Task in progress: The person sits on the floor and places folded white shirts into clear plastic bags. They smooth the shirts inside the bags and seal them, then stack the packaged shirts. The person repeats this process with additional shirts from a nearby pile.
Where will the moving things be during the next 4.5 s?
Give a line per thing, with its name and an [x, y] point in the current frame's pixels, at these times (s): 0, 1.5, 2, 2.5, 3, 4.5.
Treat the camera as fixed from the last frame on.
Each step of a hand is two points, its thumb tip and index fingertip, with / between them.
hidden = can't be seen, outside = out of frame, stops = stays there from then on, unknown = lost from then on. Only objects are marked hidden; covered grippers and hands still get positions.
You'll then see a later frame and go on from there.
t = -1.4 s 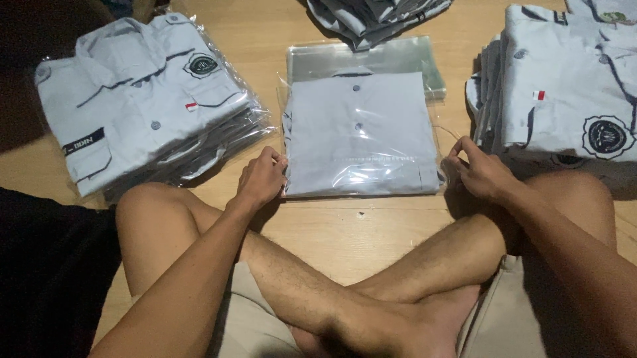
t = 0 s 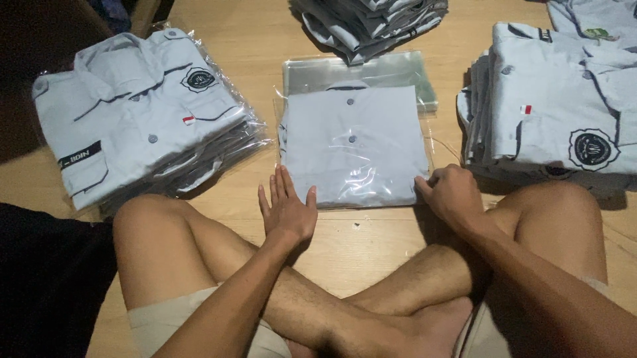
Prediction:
white shirt packed in clear bag: [352, 146] [351, 181] [353, 182] [371, 92] [361, 186] [127, 108]
left hand: [311, 184]/[283, 171] [294, 172]/[271, 167] [288, 169]/[284, 169] [265, 133]/[261, 112] [303, 197]/[274, 193] [72, 167]/[45, 163]
right hand: [421, 179]/[431, 186] [454, 161]/[455, 157] [414, 163]/[448, 146] [459, 124]/[460, 123] [442, 184]/[452, 196] [202, 104]/[200, 69]

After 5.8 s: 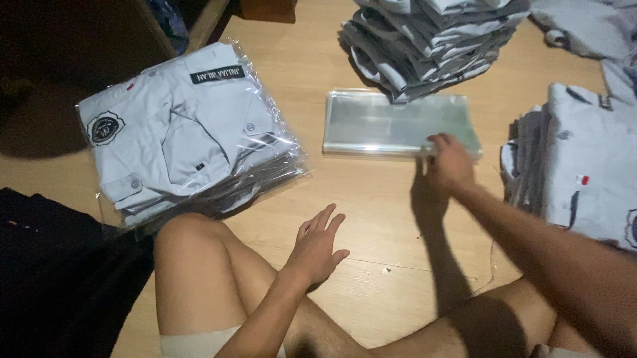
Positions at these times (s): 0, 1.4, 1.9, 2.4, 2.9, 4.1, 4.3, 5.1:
clear plastic bag: [398, 124] [425, 181] [418, 198] [415, 208] [409, 209] [391, 242] [387, 250] [432, 264]
left hand: [347, 250]/[343, 218] [376, 146]/[358, 164] [343, 144]/[343, 180] [369, 177]/[374, 158] [413, 162]/[399, 154] [343, 176]/[328, 191] [335, 211]/[340, 208] [377, 214]/[378, 215]
right hand: [429, 155]/[430, 139] [460, 201]/[471, 201] [500, 204]/[462, 219] [440, 228]/[451, 220] [427, 254]/[449, 244] [475, 174]/[497, 144] [437, 210]/[434, 193] [387, 246]/[387, 251]

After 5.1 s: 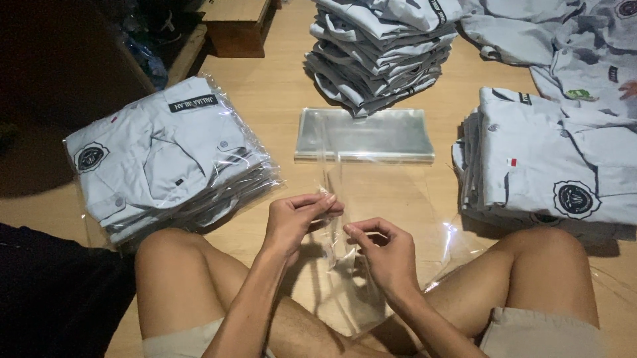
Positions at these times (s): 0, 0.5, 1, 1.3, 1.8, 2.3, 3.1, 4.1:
clear plastic bag: [378, 229] [365, 211] [286, 156] [282, 155] [286, 125] [311, 164] [268, 128] [268, 128]
folded white uniform shirt: [562, 154] [562, 154] [562, 154] [562, 154] [562, 154] [562, 154] [575, 156] [564, 208]
left hand: [335, 199]/[337, 201] [320, 196]/[310, 193] [285, 189]/[282, 183] [306, 182]/[304, 182] [297, 166]/[301, 162] [309, 196]/[330, 201] [523, 158]/[499, 174] [431, 134]/[462, 167]
right hand: [348, 227]/[349, 232] [390, 198]/[382, 195] [320, 130]/[315, 127] [334, 142]/[326, 132] [347, 178]/[342, 122] [435, 208]/[449, 188] [518, 184]/[515, 195] [614, 242]/[628, 224]

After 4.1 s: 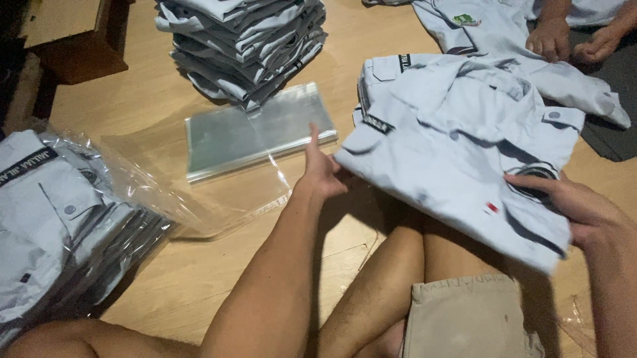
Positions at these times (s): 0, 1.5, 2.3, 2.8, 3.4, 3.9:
folded white uniform shirt: [463, 154] [260, 270] [235, 244] [249, 242] [243, 236] [232, 256]
left hand: [312, 122]/[356, 146] [233, 242]/[199, 250] [213, 237]/[202, 241] [188, 191]/[180, 186] [193, 189]/[180, 179] [214, 266]/[194, 273]
right hand: [506, 181]/[516, 156] [331, 209]/[353, 208] [325, 207]/[322, 174] [302, 168]/[318, 155] [310, 156]/[322, 144] [324, 224]/[347, 210]

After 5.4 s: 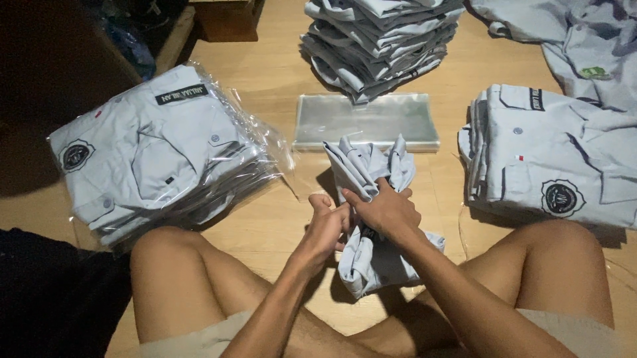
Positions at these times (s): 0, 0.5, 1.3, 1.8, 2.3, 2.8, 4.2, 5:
clear plastic bag: [264, 149] [259, 148] [316, 135] [335, 150] [327, 152] [321, 173] [381, 162] [369, 212]
folded white uniform shirt: [376, 214] [381, 218] [426, 184] [428, 206] [454, 197] [452, 217] [384, 203] [369, 202]
left hand: [341, 223]/[327, 207] [315, 199]/[320, 189] [329, 165]/[329, 159] [341, 172]/[346, 162] [325, 158]/[346, 143] [359, 137]/[360, 126] [336, 152]/[335, 156] [307, 195]/[306, 193]
right hand: [340, 186]/[378, 185] [371, 209]/[386, 187] [437, 183]/[434, 156] [451, 217]/[430, 179] [475, 216]/[460, 179] [471, 213]/[440, 201] [395, 181]/[391, 172] [358, 196]/[363, 176]

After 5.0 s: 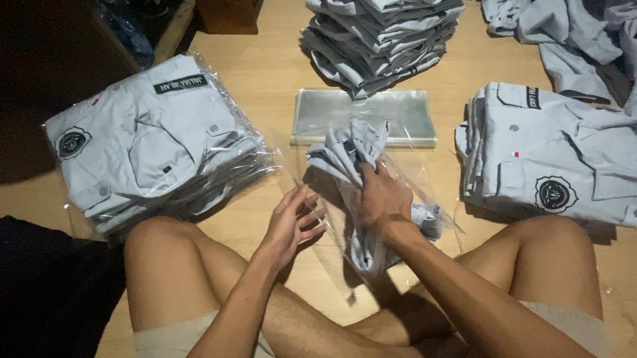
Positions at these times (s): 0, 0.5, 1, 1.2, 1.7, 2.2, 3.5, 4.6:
folded white uniform shirt: [368, 194] [368, 205] stops
left hand: [306, 186]/[306, 185] [292, 195]/[297, 187] [317, 197]/[296, 181] [317, 204]/[294, 186] [318, 208]/[296, 196] [323, 207]/[298, 186] [320, 204]/[299, 186] [328, 211]/[316, 192]
right hand: [358, 188]/[362, 168] [384, 182]/[388, 163] [400, 202]/[393, 178] [389, 203]/[396, 177] [379, 207]/[388, 185] [404, 202]/[410, 182] [367, 165]/[395, 149] [368, 167]/[398, 146]

